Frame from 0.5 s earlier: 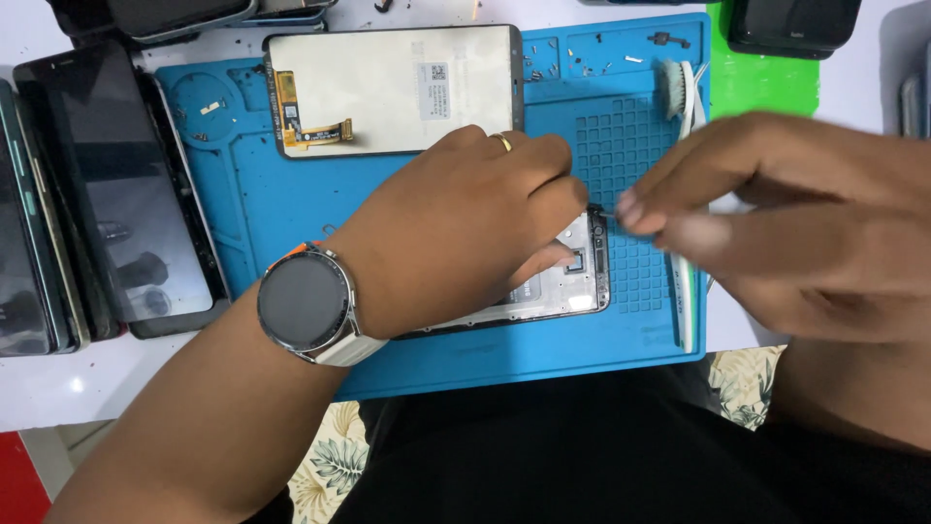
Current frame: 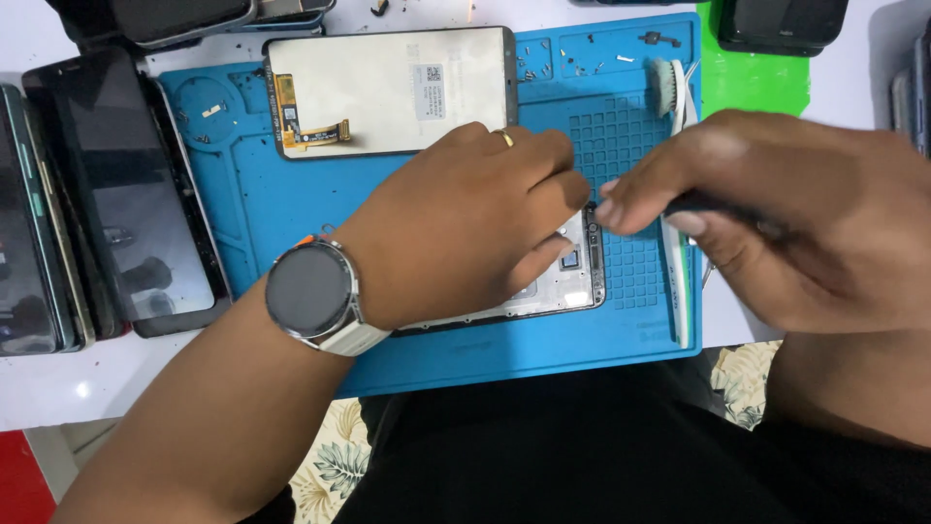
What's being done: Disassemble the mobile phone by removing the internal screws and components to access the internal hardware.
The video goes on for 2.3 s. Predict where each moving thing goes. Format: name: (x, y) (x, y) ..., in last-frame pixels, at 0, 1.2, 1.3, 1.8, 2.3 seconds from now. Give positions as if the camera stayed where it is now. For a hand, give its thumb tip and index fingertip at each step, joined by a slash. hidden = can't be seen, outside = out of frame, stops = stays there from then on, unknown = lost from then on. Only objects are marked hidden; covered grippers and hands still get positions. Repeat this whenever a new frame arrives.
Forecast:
black and yellow precision screwdriver: (713, 205) (880, 74) (901, 61) (880, 49) (825, 58)
left hand: (561, 250)/(570, 204) (524, 150)/(572, 157) (500, 119)/(538, 122) (499, 57)/(518, 64) (524, 280)/(526, 178)
right hand: (689, 221)/(661, 168) (836, 113)/(782, 64) (845, 100)/(789, 56) (815, 95)/(771, 58) (807, 75)/(765, 41)

